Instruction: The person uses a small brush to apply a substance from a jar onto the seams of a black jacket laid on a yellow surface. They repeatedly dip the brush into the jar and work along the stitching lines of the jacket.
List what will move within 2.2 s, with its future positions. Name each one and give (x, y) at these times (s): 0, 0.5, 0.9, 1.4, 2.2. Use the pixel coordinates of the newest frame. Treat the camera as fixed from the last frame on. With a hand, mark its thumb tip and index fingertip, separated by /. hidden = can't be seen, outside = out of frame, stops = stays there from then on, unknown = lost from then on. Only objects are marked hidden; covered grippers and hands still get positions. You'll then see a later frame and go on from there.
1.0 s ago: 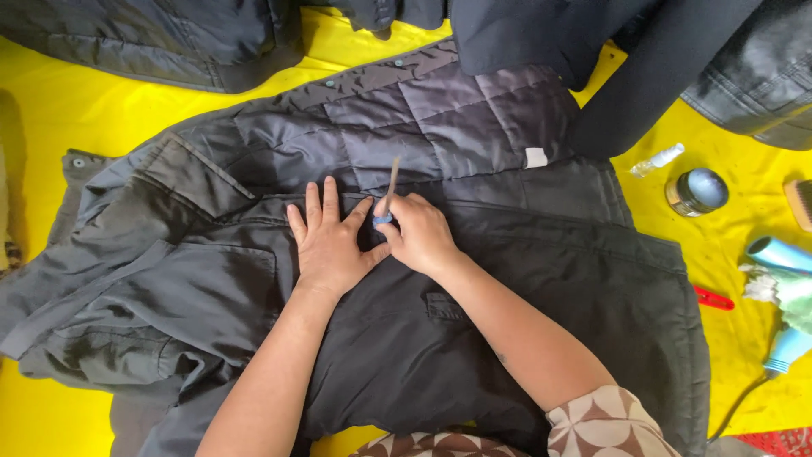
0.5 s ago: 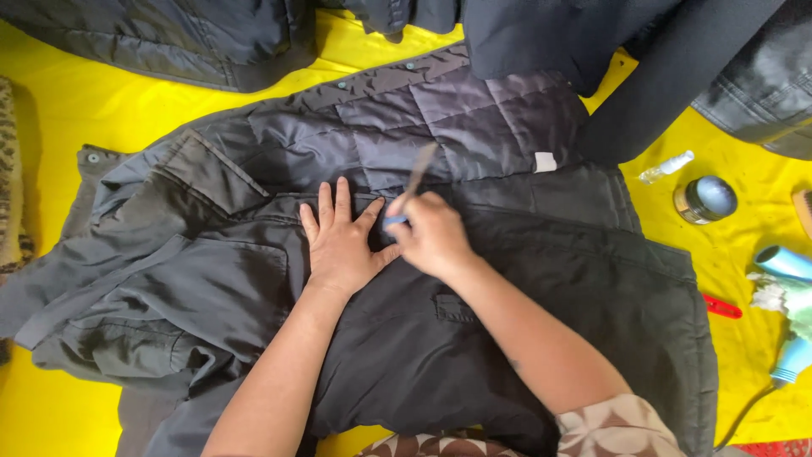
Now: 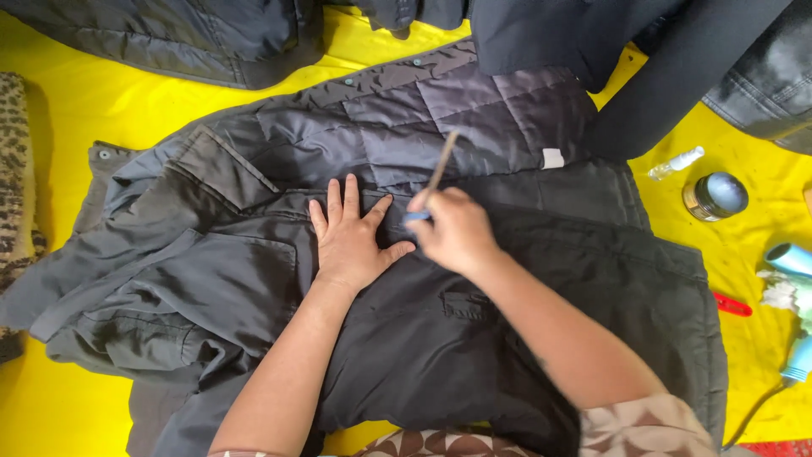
small brush with thin brown handle and blue grip: (434, 178) (449, 192) (483, 208) (475, 210) (503, 187)
right hand: (410, 224)/(417, 210) (430, 234)/(438, 222) (461, 238)/(466, 230) (453, 238)/(457, 231) (464, 228)/(469, 220)

